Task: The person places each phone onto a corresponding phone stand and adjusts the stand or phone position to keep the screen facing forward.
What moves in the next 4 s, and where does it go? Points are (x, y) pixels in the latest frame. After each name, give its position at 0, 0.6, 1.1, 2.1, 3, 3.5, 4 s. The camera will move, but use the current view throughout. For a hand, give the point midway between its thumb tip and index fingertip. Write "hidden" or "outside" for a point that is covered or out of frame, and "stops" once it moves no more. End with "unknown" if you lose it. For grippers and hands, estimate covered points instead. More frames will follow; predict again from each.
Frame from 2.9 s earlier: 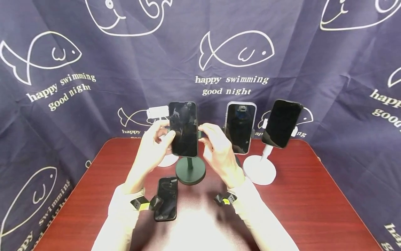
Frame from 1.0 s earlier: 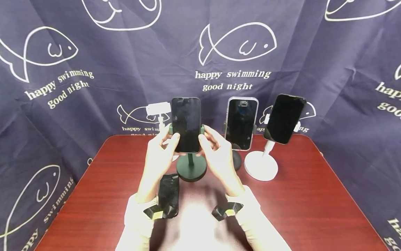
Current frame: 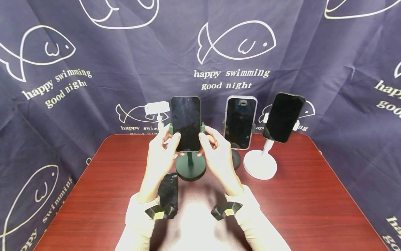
right hand: (203, 132) (203, 132) (203, 132) (205, 131) (209, 129) (209, 129) (208, 139)

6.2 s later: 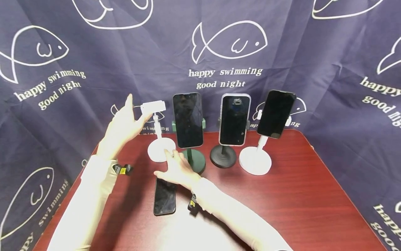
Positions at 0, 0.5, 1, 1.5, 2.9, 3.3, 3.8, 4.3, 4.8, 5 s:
white phone stand: (157, 126) (157, 126) (158, 127) (156, 130) (147, 145) (142, 147) (141, 148) (138, 149) stops
left hand: (143, 103) (153, 104) (152, 105) (149, 111) (139, 129) (134, 129) (134, 128) (130, 128) (126, 130) (124, 130)
right hand: (163, 161) (164, 156) (173, 157) (173, 159) (168, 175) (163, 177) (162, 177) (159, 177) stops

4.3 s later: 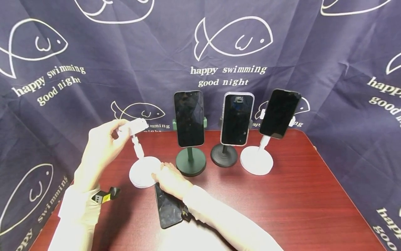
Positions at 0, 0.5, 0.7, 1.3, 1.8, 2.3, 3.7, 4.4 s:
black smartphone: (169, 204) (169, 204) (169, 204) (169, 204) (169, 204) (169, 204) (178, 211) (178, 202)
left hand: (130, 126) (126, 128) (124, 128) (121, 130) (124, 150) (149, 177) (159, 206) (170, 203)
right hand: (159, 176) (159, 177) (158, 178) (155, 182) (159, 183) (166, 182) (168, 187) (166, 176)

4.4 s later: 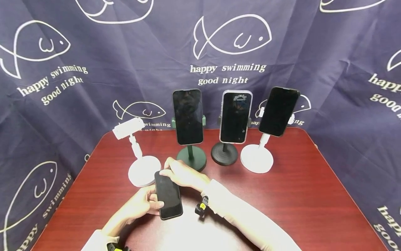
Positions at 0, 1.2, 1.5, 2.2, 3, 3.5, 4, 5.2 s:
black smartphone: (168, 195) (167, 192) (164, 182) (154, 159) (157, 154) (161, 152) (160, 153) (163, 156)
left hand: (170, 200) (167, 195) (163, 186) (157, 165) (158, 156) (158, 152) (157, 153) (160, 156)
right hand: (166, 174) (169, 174) (171, 173) (170, 178) (176, 175) (176, 173) (177, 171) (181, 178)

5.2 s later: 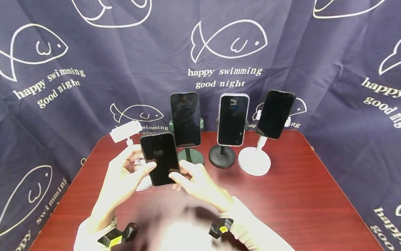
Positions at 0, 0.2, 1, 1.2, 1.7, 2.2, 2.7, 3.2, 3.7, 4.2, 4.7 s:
white phone stand: (130, 143) (130, 143) (130, 143) (130, 143) (130, 143) (130, 143) (130, 143) (130, 143) (130, 143) (124, 152) (125, 151)
black smartphone: (161, 159) (161, 159) (162, 157) (163, 156) (163, 156) (163, 156) (158, 158) (152, 152) (149, 144) (146, 139) (144, 136)
left hand: (157, 159) (157, 158) (161, 160) (162, 163) (161, 163) (158, 160) (130, 150) (122, 146) (124, 144) (123, 141) (123, 140)
right hand: (179, 180) (179, 180) (179, 177) (178, 175) (176, 170) (177, 171) (172, 170) (167, 165) (163, 158) (159, 152) (158, 149)

